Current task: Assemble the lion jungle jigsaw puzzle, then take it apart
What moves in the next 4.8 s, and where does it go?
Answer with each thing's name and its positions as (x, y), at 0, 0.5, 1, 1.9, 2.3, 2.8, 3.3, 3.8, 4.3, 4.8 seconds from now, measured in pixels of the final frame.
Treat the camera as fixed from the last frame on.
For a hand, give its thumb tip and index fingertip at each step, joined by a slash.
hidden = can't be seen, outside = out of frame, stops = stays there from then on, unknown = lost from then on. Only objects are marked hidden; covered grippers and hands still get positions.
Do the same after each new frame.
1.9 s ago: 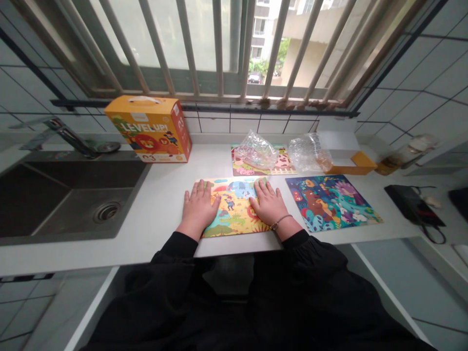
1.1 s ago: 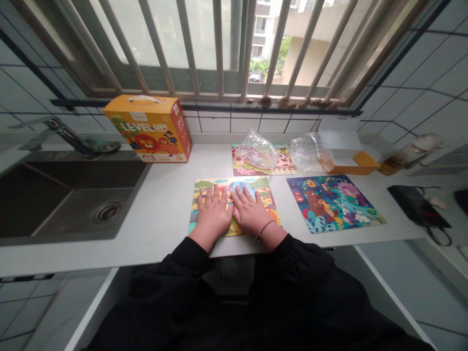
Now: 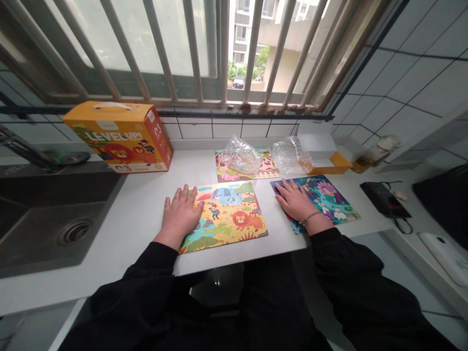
farm jigsaw puzzle with red barn: (247, 167) (247, 167) (247, 167) (247, 167) (247, 167) (244, 166) (243, 166) (233, 166) (227, 165) (226, 165)
clear crinkled plastic bag: (241, 156) (241, 156) (241, 156) (297, 130) (312, 147) stops
left hand: (200, 201)/(195, 189) (199, 201)/(194, 189) (199, 202)/(194, 189) (202, 204)/(194, 191) (205, 205)/(198, 193) (204, 205)/(198, 193) (203, 205)/(198, 193) (203, 206)/(198, 194) (194, 187)/(193, 190) (192, 178)/(191, 187)
right hand: (276, 196)/(275, 185) (313, 191)/(315, 183) (303, 188)/(305, 178) (297, 148)/(293, 138) (270, 174)/(268, 167) (269, 176)/(271, 170) (270, 170)/(275, 165) (262, 169)/(263, 166) (247, 173)/(248, 180) (256, 173)/(258, 175)

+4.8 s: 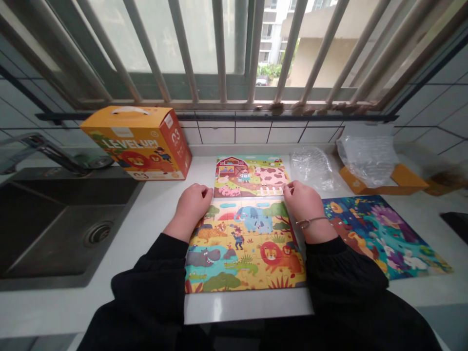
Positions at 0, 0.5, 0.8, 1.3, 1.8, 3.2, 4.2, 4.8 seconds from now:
left hand: (211, 190)/(209, 198) (202, 197)/(197, 207) (202, 197)/(196, 208) (202, 197)/(196, 206) (213, 206)/(204, 210) (222, 200)/(212, 198) (216, 200)/(211, 192) (220, 195)/(209, 189)
right hand: (287, 188)/(288, 190) (285, 188)/(286, 198) (284, 189)/(285, 203) (282, 191)/(284, 204) (279, 190)/(285, 203) (269, 194)/(276, 198) (271, 193)/(272, 189) (272, 190)/(273, 186)

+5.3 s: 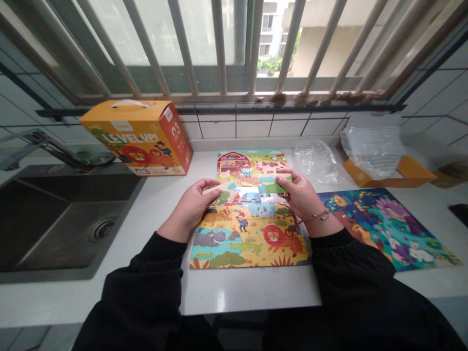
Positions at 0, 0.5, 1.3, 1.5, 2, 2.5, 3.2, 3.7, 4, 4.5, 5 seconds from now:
bunch of jungle puzzle pieces: (247, 189) (247, 196) (246, 200) (246, 200) (248, 201) (249, 200) (250, 201) (247, 201) (248, 198) (240, 204) (241, 203)
left hand: (224, 192)/(218, 185) (240, 199)/(237, 191) (245, 203)/(242, 192) (244, 205)/(241, 196) (243, 202)/(241, 196) (243, 201)/(243, 198) (245, 203)/(243, 200) (245, 203)/(245, 199) (249, 203)/(247, 189) (242, 211)/(250, 194) (239, 212)/(249, 189)
right hand: (275, 177)/(277, 174) (251, 196)/(256, 189) (245, 199)/(251, 192) (246, 198)/(255, 193) (253, 188)/(256, 192) (257, 186)/(260, 191) (257, 185)/(257, 191) (248, 192)/(252, 196) (246, 192)/(248, 196) (249, 206)/(244, 194) (248, 203)/(243, 198)

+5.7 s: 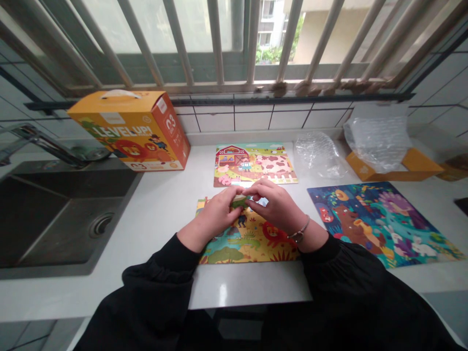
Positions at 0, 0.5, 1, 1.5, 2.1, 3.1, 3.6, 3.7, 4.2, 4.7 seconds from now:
bunch of jungle puzzle pieces: (241, 201) (241, 202) (240, 199) (234, 201) (233, 200) (237, 200) (238, 202) (238, 202) (235, 189) (238, 191)
left hand: (240, 208)/(247, 197) (240, 210)/(249, 195) (243, 206)/(244, 200) (247, 206)/(256, 197) (244, 211)/(239, 203) (248, 215)/(243, 179) (252, 215)/(247, 182) (250, 211)/(247, 183) (227, 178)/(226, 183) (228, 183)/(225, 182)
right hand: (246, 201)/(243, 196) (246, 203)/(246, 200) (249, 204)/(245, 194) (239, 210)/(233, 198) (237, 210)/(234, 193) (233, 210)/(232, 198) (232, 211)/(235, 203) (233, 210)/(236, 202) (254, 198)/(253, 189) (253, 200)/(251, 188)

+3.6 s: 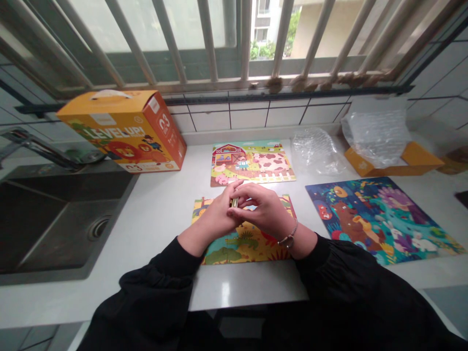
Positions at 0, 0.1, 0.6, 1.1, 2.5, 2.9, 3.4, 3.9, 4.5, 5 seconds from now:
bunch of jungle puzzle pieces: (235, 202) (234, 202) (232, 189) (235, 190) (232, 196) (233, 196) (234, 197) (234, 196) (233, 194) (234, 198)
left hand: (249, 214)/(243, 181) (247, 210)/(243, 182) (223, 178)/(222, 182) (225, 183)/(222, 182) unknown
right hand: (228, 211)/(231, 203) (229, 210)/(232, 202) (252, 197)/(250, 188) (251, 199)/(248, 187) (243, 191)/(248, 188) (244, 190)/(250, 186) (248, 187)/(251, 184) (248, 186)/(254, 183) (246, 192)/(250, 185) (257, 185)/(259, 192)

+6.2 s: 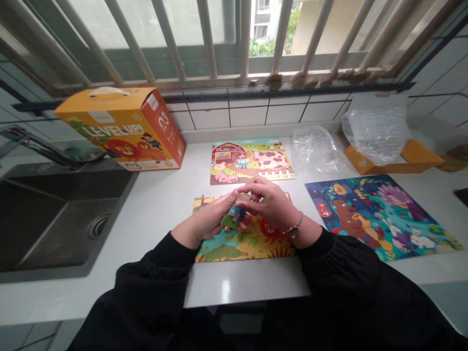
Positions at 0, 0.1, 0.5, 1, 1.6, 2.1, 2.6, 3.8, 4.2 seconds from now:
lion jungle jigsaw puzzle: (245, 229) (245, 229) (245, 229) (245, 229) (245, 229) (245, 229) (245, 229) (248, 218) (250, 218)
bunch of jungle puzzle pieces: (233, 212) (233, 213) (225, 195) (230, 208) (223, 185) (184, 184) stops
left hand: (238, 190)/(249, 207) (243, 195)/(249, 205) (234, 196)/(235, 187) (246, 202)/(251, 196) (229, 187)/(224, 186) (183, 184)/(171, 181) (205, 200)/(190, 213) (220, 196)/(218, 192) (219, 192)/(212, 189)
right hand: (236, 203)/(235, 195) (235, 205)/(233, 197) (232, 212)/(228, 184) (229, 222)/(217, 192) (240, 197)/(240, 171) (287, 178)/(291, 189) (291, 178)/(292, 189) (272, 186)/(272, 177) (265, 185)/(265, 177)

